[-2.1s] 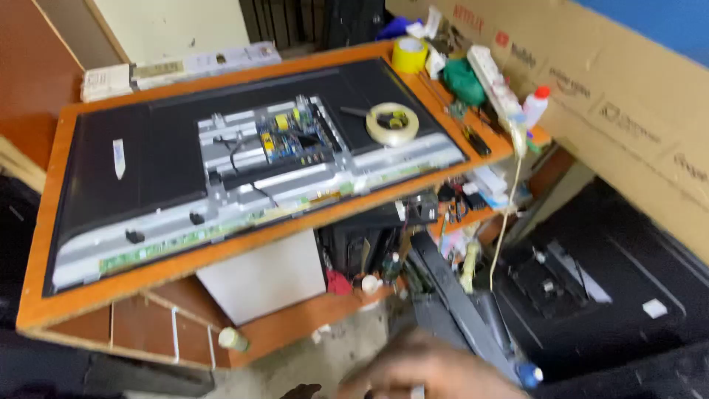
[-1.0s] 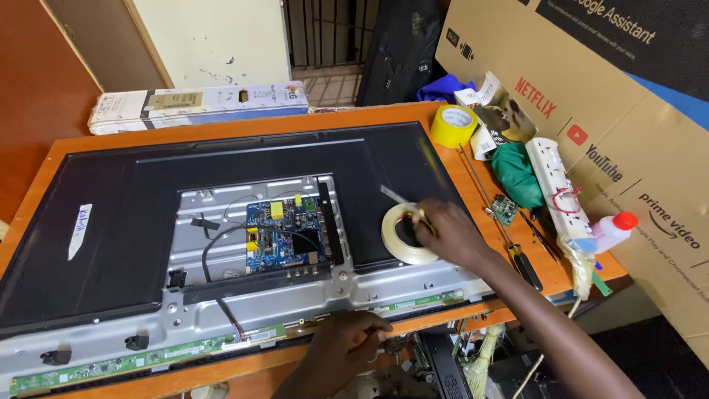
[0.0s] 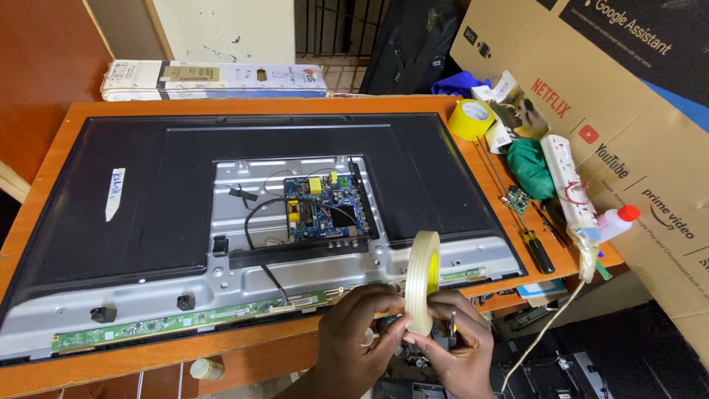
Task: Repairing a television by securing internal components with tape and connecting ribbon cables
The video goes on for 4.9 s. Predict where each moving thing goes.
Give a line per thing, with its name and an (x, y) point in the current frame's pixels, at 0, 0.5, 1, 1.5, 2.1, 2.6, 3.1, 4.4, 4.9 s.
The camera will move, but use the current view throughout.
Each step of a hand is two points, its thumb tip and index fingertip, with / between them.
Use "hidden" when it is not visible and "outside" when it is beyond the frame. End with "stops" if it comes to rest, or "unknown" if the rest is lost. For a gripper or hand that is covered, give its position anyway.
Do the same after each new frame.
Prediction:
roll of cream filament tape: (423, 279) (415, 286) (415, 289) (418, 291) (428, 287) (426, 230) stops
black and yellow scissors: (445, 326) (429, 337) (428, 336) (431, 341) (448, 325) (434, 235) (462, 239) hidden (433, 317)
left hand: (407, 317)/(402, 303) (393, 321)/(387, 317) (382, 312)/(383, 316) (384, 321)/(392, 317) (378, 339)/(385, 339) (397, 253)/(397, 245) (391, 243)/(390, 230) (375, 266)/(367, 256) (381, 262)/(368, 253)
right hand: (403, 331)/(416, 313) (395, 338)/(412, 316) (392, 339)/(407, 316) (393, 339)/(407, 315) (408, 320)/(420, 302) (425, 251)/(434, 233) (442, 254)/(442, 237) unknown

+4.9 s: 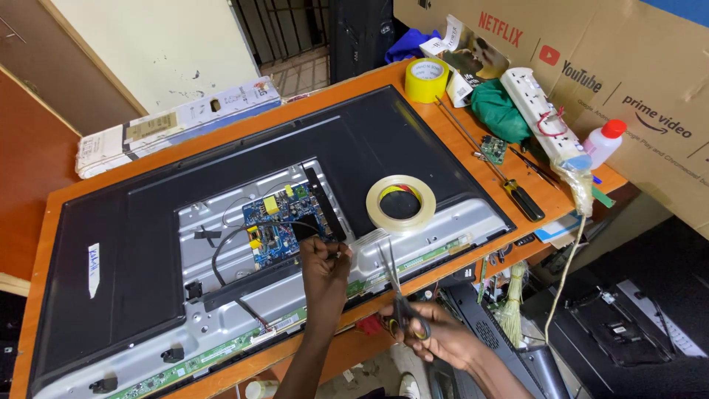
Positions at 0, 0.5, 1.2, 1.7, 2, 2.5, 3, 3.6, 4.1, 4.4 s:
black and yellow scissors: (399, 297) (389, 274) (382, 264) (386, 269) (397, 263) (439, 180) hidden hidden hidden hidden
strip of filament tape: hidden hidden (361, 238) (358, 240) (345, 239) (298, 300) outside outside (123, 361) (136, 344)
left hand: (346, 254)/(328, 251) (346, 248)/(330, 245) (345, 247)/(325, 246) (340, 250)/(320, 247) (326, 250)/(306, 252) (287, 307)/(263, 309) outside outside outside outside
right hand: (409, 323)/(383, 313) (402, 293)/(371, 290) (389, 280)/(369, 286) (394, 289)/(376, 287) (409, 287)/(394, 270) (448, 202)/(460, 185) (426, 292)/(413, 279) outside outside/(119, 376) (137, 395)/(130, 365)

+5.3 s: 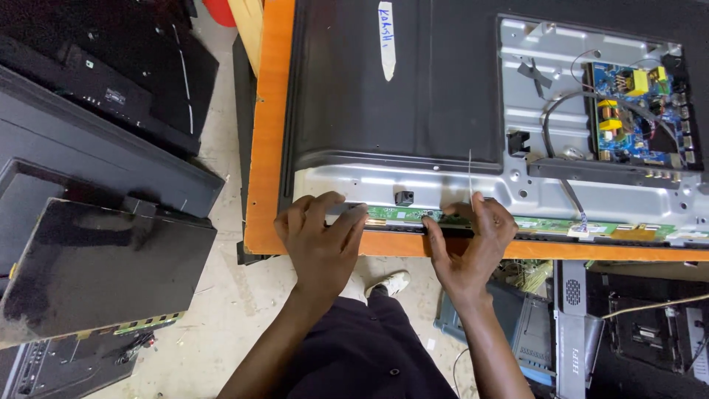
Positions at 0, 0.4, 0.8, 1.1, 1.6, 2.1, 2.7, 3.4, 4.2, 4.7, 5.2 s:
strip of filament tape: (471, 175) (464, 181) (463, 183) (489, 188) (427, 219) (373, 215) (365, 213) (364, 212) stops
left hand: (365, 211)/(361, 213) (371, 216)/(364, 218) (369, 212)/(368, 212) (369, 211)/(366, 214) (370, 214)/(364, 216) (363, 219)/(348, 200) (363, 216)/(349, 195) stops
right hand: (424, 218)/(473, 192) (428, 221)/(466, 201) (431, 225)/(478, 197) (451, 227)/(499, 206) (435, 244)/(444, 226) (399, 223)/(395, 222) (391, 210)/(384, 212) stops

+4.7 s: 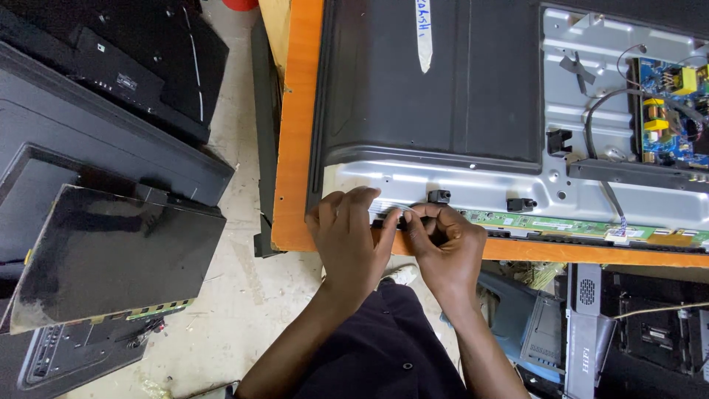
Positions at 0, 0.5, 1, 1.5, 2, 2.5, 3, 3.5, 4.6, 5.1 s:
left hand: (392, 209)/(377, 190) (390, 210)/(379, 192) (378, 213)/(380, 194) (392, 207)/(380, 191) (398, 204)/(377, 189) (398, 206)/(377, 193) (396, 203)/(375, 198) (390, 204)/(364, 192) (364, 206)/(361, 190) (371, 201)/(358, 193)
right hand: (412, 210)/(412, 215) (413, 209)/(412, 214) (408, 210)/(408, 214) (407, 211)/(407, 215) (405, 212)/(407, 216) (416, 220)/(410, 215) (422, 236)/(418, 220) (410, 237)/(395, 217) (411, 238)/(395, 219) (409, 239)/(403, 220)

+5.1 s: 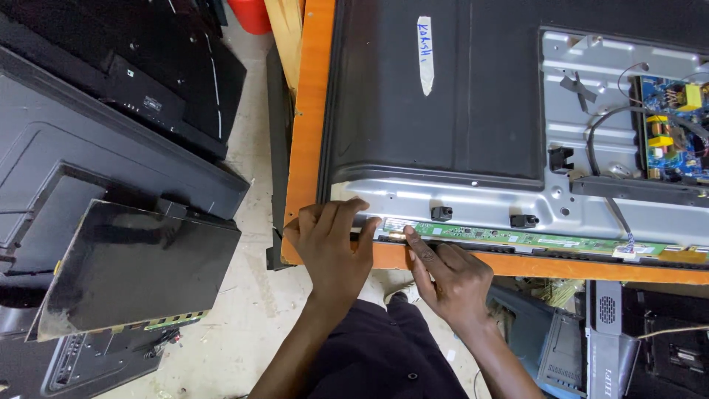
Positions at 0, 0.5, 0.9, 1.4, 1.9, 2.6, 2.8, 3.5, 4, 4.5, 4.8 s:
left hand: (378, 214)/(366, 207) (380, 213)/(366, 208) (381, 220)/(366, 209) (360, 199)/(363, 175) outside outside outside outside outside outside outside
right hand: (416, 251)/(410, 232) (418, 256)/(410, 236) (429, 273)/(420, 253) outside outside outside outside outside outside outside outside

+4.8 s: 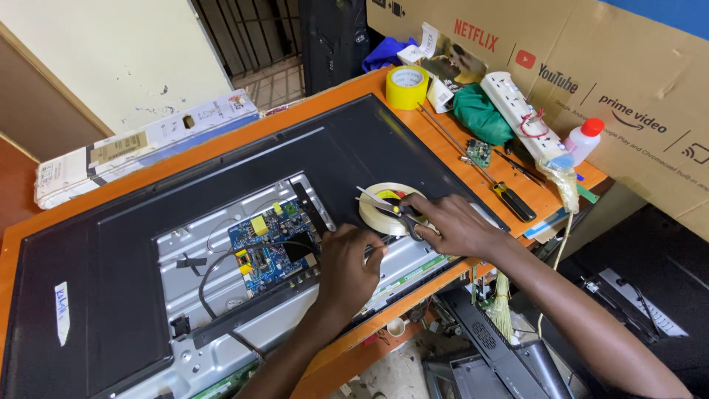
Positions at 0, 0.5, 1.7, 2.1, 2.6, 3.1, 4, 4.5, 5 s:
black and yellow scissors: (398, 211) (421, 264) (384, 287) (384, 286) (433, 203) (392, 224) (273, 286) stops
strip of filament tape: hidden hidden (364, 248) (361, 250) (344, 291) outside outside (197, 346) (180, 398)
left hand: (381, 250)/(380, 247) (359, 256)/(357, 258) (357, 251)/(353, 259) (353, 247)/(350, 254) (335, 291)/(334, 291) outside outside outside outside
right hand: (413, 227)/(405, 204) (430, 297)/(410, 288) (397, 307)/(375, 307) (396, 314)/(377, 310) (454, 228)/(457, 214) (377, 313)/(367, 287) outside (197, 387)/(187, 355) (192, 398)/(188, 389)

